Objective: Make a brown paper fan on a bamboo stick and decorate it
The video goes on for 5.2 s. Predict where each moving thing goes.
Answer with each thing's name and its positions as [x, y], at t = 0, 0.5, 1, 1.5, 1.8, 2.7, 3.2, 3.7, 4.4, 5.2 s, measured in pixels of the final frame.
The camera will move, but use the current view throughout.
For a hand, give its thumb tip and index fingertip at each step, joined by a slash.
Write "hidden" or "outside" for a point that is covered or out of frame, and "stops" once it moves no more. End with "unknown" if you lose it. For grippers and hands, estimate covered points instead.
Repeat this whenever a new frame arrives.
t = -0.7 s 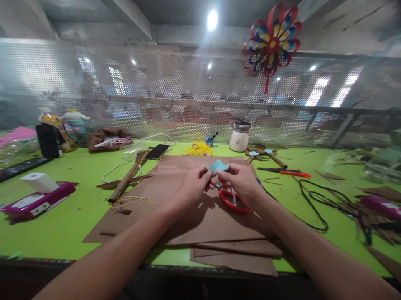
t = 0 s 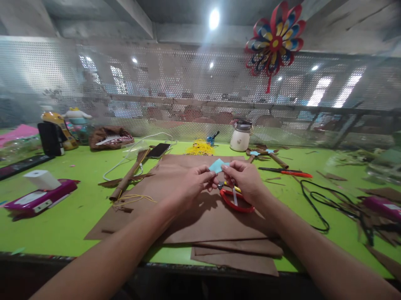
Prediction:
small light blue paper piece: [217, 167] [222, 169] [226, 173] [224, 172] [223, 173] [224, 175] [217, 175] [218, 173] [215, 176] [218, 175]
left hand: [218, 173]/[217, 177] [219, 175]/[218, 176] [229, 181]/[231, 189] [228, 180]/[229, 188] [230, 182]/[226, 191] [228, 183]/[231, 186] [218, 178]/[215, 181] [220, 175]/[216, 179] [218, 175]/[216, 179] [218, 175]/[214, 187]
right hand: [222, 167]/[227, 175] [233, 175]/[225, 164] [228, 174]/[229, 175] [224, 174]/[228, 173] [222, 176]/[226, 173] [221, 177]/[225, 178] [219, 177]/[219, 177] [221, 176]/[222, 173] [220, 180]/[219, 180] [220, 175]/[218, 175]

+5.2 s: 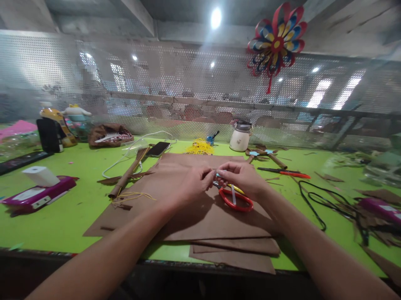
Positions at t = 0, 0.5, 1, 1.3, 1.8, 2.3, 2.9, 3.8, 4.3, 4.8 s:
small light blue paper piece: [217, 174] [219, 175] [222, 169] [222, 172] [211, 157] [193, 148] [195, 150] [197, 152] [192, 148] [187, 143]
red and yellow handled scissors: [233, 195] [233, 195] [233, 195] [233, 195] [233, 195] [233, 195] [233, 195] [233, 195] [221, 195] [218, 180]
blue hot glue gun: hidden hidden hidden hidden [239, 177] [235, 176] [235, 173] [234, 170] stops
left hand: [217, 174]/[213, 186] [220, 176]/[216, 185] [217, 174]/[215, 180] [219, 177]/[216, 183] [214, 170]/[210, 174] [197, 157]/[196, 160] [198, 159]/[197, 163] [201, 160]/[200, 164] [197, 157]/[195, 161] [191, 152]/[190, 158]
right hand: [219, 174]/[218, 174] [220, 175]/[221, 177] [217, 176]/[220, 179] [219, 177]/[222, 182] [232, 165]/[231, 165] [243, 189]/[248, 195] [242, 180]/[241, 178] [240, 172]/[238, 170] [226, 200]/[222, 186] [215, 187]/[215, 180]

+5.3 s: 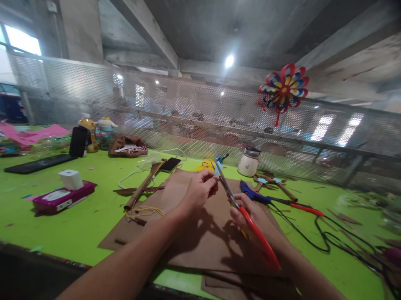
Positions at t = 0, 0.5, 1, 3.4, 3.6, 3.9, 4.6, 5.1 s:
small light blue paper piece: [217, 168] [221, 170] [222, 171] [225, 178] [222, 183] [223, 180] [230, 183] [231, 185]
red and yellow handled scissors: [241, 210] [241, 210] [242, 210] [246, 216] [242, 220] [238, 224] [239, 233] [239, 233]
left hand: [221, 179]/[217, 184] [223, 182]/[218, 186] [224, 183]/[219, 186] [222, 186]/[216, 191] [224, 187]/[218, 191] [227, 183]/[223, 188] [231, 187]/[231, 197] [234, 187]/[232, 199]
right hand: [229, 210]/[231, 206] [232, 209]/[230, 209] [233, 208]/[232, 214] [238, 213]/[236, 222] unknown

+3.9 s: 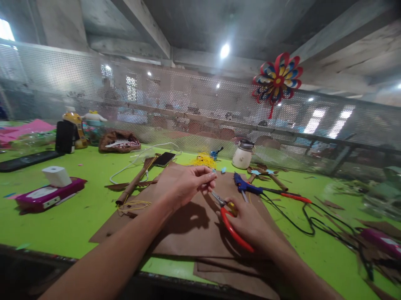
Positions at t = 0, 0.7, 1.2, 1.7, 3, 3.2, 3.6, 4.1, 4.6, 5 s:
small light blue paper piece: [214, 172] [221, 175] [222, 177] stops
red and yellow handled scissors: [229, 214] [230, 222] stops
left hand: [217, 175]/[214, 180] [221, 179]/[221, 189] [224, 179]/[222, 191] [224, 180]/[224, 191] [223, 181]/[220, 188] [223, 180]/[220, 187] [219, 177]/[219, 184] [224, 179]/[221, 187] [223, 180]/[219, 184] [222, 179]/[219, 183]
right hand: [222, 210]/[223, 208] [224, 181]/[219, 183] [224, 179]/[219, 181] [225, 181]/[219, 179] [223, 185]/[221, 181] [225, 185]/[221, 177] [226, 187]/[221, 187] [225, 185]/[228, 183] [226, 185]/[223, 181] [225, 186]/[223, 182]

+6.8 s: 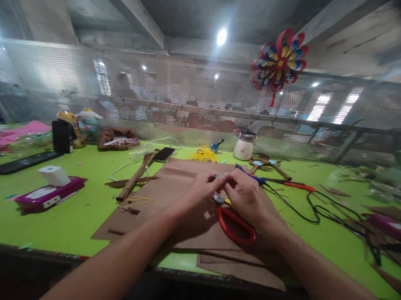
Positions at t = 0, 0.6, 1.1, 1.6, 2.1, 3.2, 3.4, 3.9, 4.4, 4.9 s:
small light blue paper piece: [220, 177] [225, 177] [221, 173] [219, 182] [219, 177] [219, 180] [218, 181] [217, 184] stops
left hand: [229, 177]/[225, 187] [224, 176]/[223, 181] [216, 168]/[220, 176] [220, 178]/[218, 183] [216, 175]/[216, 179] [216, 176]/[215, 182] [212, 171]/[212, 175] [155, 148]/[156, 153] [138, 186]/[126, 197] unknown
right hand: [224, 181]/[222, 189] [233, 167]/[229, 172] [226, 176]/[227, 178] [222, 184]/[225, 188] [222, 181]/[220, 183] [222, 182]/[221, 184] [221, 183]/[222, 187] [219, 184]/[221, 192] [218, 187]/[219, 193] [217, 188]/[219, 194]

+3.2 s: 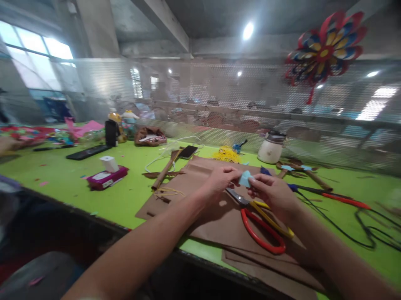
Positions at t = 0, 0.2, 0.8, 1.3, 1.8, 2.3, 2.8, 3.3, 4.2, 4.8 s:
small light blue paper piece: [245, 179] [243, 180] [243, 182] [242, 183] [240, 184] [246, 177] [289, 153] [317, 146] [233, 201] [224, 208]
brown paper fan on a stick: [165, 171] [165, 171] [165, 171] [166, 169] [171, 165] [178, 159] [243, 176] [260, 174] [225, 145] [219, 151]
left hand: [242, 175]/[241, 180] [238, 169]/[238, 174] [186, 144]/[185, 148] [167, 177]/[158, 186] unknown
right hand: [249, 181]/[247, 184] [248, 182]/[247, 187] [246, 183]/[247, 191] [244, 186]/[244, 192] [243, 186]/[244, 193] [249, 179]/[248, 185] [298, 157]/[295, 158] [326, 151]/[325, 152] [239, 201]/[237, 209] [230, 207]/[228, 214]

